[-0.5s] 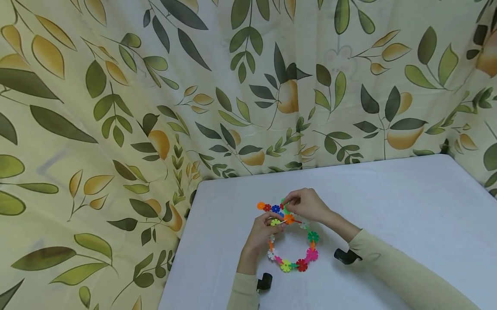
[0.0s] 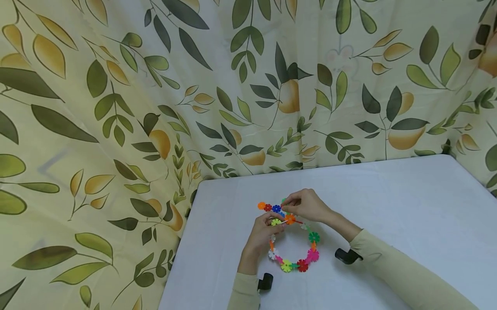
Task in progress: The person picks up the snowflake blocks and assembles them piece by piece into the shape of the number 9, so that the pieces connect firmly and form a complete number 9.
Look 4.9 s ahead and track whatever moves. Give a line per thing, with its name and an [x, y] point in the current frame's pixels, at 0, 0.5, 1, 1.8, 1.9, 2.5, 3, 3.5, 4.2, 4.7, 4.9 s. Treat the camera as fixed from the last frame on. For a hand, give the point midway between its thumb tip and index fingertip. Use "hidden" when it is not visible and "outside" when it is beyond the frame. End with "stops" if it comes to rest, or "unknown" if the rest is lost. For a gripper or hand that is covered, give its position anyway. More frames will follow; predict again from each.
multicolored snowflake block ring assembly: [294, 245] [292, 245] [288, 245] [285, 247] stops
green snowflake block: [288, 214] [287, 214] [284, 215] [283, 216] stops
green snowflake block: [286, 202] [286, 202] [286, 202] [286, 202] [286, 202] [286, 201] [287, 203] [284, 204] [278, 205] stops

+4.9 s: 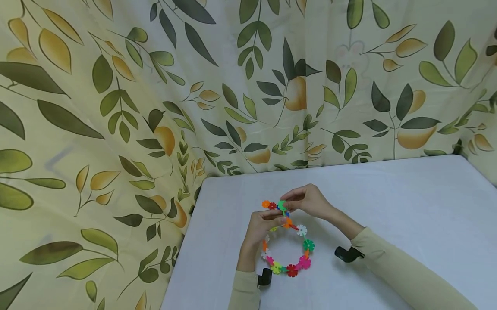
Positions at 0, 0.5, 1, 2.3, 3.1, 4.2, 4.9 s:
green snowflake block: [282, 205] [282, 209] [279, 209] [276, 211] [282, 214] stops
left hand: [293, 215] [293, 216] [290, 216] [284, 210] [290, 212] [290, 215] [289, 205]

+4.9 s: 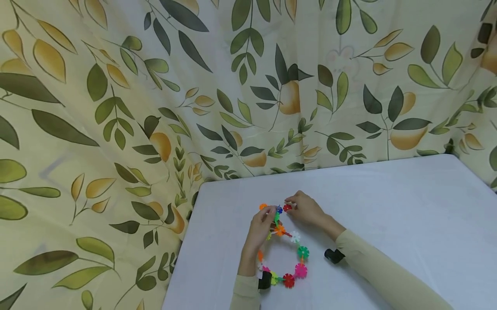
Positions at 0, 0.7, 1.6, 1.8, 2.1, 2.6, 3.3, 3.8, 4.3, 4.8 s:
red snowflake block: [287, 208] [286, 203] [284, 205] [282, 205] [281, 205] [270, 203] [268, 202] [277, 202] stops
dark blue snowflake block: [280, 209] [280, 209] [280, 209] [280, 209] [280, 209] [280, 209] [280, 212] [285, 199] stops
right hand: [296, 207] [297, 201] [295, 202] [294, 203] [294, 202] [289, 208] [291, 210] [298, 200] stops

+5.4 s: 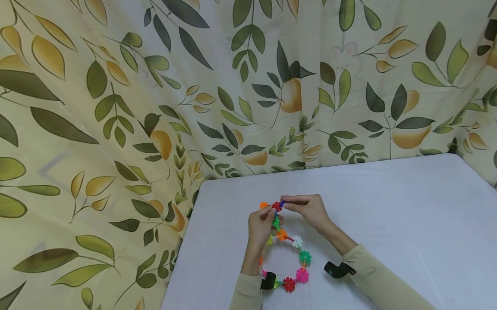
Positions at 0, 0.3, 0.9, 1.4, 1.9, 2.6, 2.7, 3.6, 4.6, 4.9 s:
multicolored snowflake block ring assembly: [283, 259] [280, 260] [269, 258] [268, 258] [270, 259] [271, 259] [272, 259] [287, 256] [297, 260] [298, 260]
green snowflake block: [276, 223] [274, 224] [260, 223] [258, 223] [263, 222] [264, 222] [265, 222] [279, 219] [288, 221] [288, 222]
light blue snowflake block: [276, 215] [275, 216] [260, 215] [258, 215] [263, 214] [265, 214] [266, 214] hidden hidden hidden
red snowflake block: [276, 207] [275, 207] [261, 207] [259, 206] [264, 205] [265, 206] [266, 207] [278, 201] [286, 204] [287, 204]
dark blue snowflake block: [282, 203] [282, 203] [266, 203] [265, 203] [271, 202] [273, 203] [273, 202] [285, 199] [298, 202] [298, 203]
orange snowflake block: [264, 205] [264, 205] [266, 206] [268, 206] [281, 205] [294, 204] [300, 205] [319, 213] [307, 201] [306, 200]
red snowflake block: hidden hidden [272, 209] [272, 209] [272, 209] [284, 208] [290, 209] [308, 217] stops
left hand: [285, 207] [284, 208] [269, 208] [268, 207] [272, 207] [274, 207] [275, 207] [293, 201] [305, 204] [305, 205]
right hand: [292, 201] [292, 202] [281, 209] [280, 218] [289, 221] [293, 223] [299, 224] [328, 213] [319, 197] [319, 197]

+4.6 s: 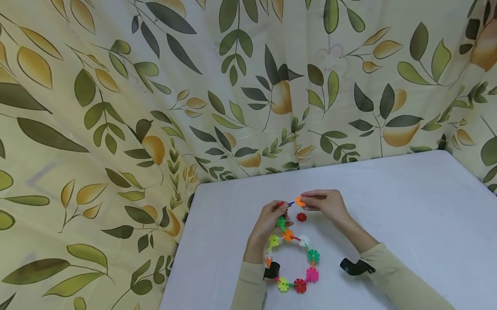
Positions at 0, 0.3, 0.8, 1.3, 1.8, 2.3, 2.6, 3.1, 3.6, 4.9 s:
orange snowflake block: [300, 201] [299, 201] [299, 201] [297, 203] [296, 204] [294, 204] [296, 204] [296, 205] [293, 204] [283, 201]
red snowflake block: [301, 217] [301, 217] [301, 217] [301, 217] [301, 217] [301, 217] [301, 217] [301, 217] [301, 217] [292, 203]
right hand: [311, 197] [311, 197] [311, 196] [310, 199] [308, 200] [308, 201] [308, 199] [306, 201] [310, 203] [302, 205]

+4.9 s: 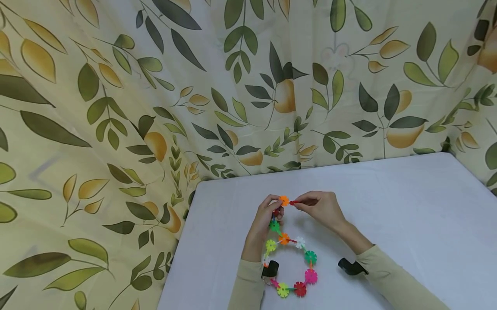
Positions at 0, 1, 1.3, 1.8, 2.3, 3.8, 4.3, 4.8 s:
multicolored snowflake block ring assembly: [288, 263] [290, 266] [291, 267] [291, 267] [294, 270] [273, 231] [276, 215] [276, 207]
green snowflake block: [275, 226] [277, 229] [277, 229] [279, 229] [286, 230] [296, 207] [306, 201] [309, 200]
light blue snowflake block: [275, 220] hidden hidden hidden [287, 222] [304, 206] [314, 201] [316, 202]
red snowflake block: [276, 213] [277, 215] [278, 215] [278, 213] [288, 214] [312, 204] [322, 202] [324, 204]
dark blue snowflake block: hidden hidden hidden [284, 209] [295, 211] [319, 209] [327, 210] [328, 212]
orange snowflake block: [284, 201] [287, 205] [287, 204] [290, 205] [302, 208] [324, 215] [331, 218] [330, 221]
red snowflake block: [294, 202] [295, 205] [295, 206] [298, 207] [310, 209] [328, 224] [331, 226] [328, 230]
left hand: [291, 201] [293, 205] [293, 205] [289, 214] [285, 262] [269, 213] [270, 205] [271, 193]
right hand: [304, 204] [303, 206] [302, 206] [307, 211] [319, 215] [334, 208] [339, 212] [339, 212]

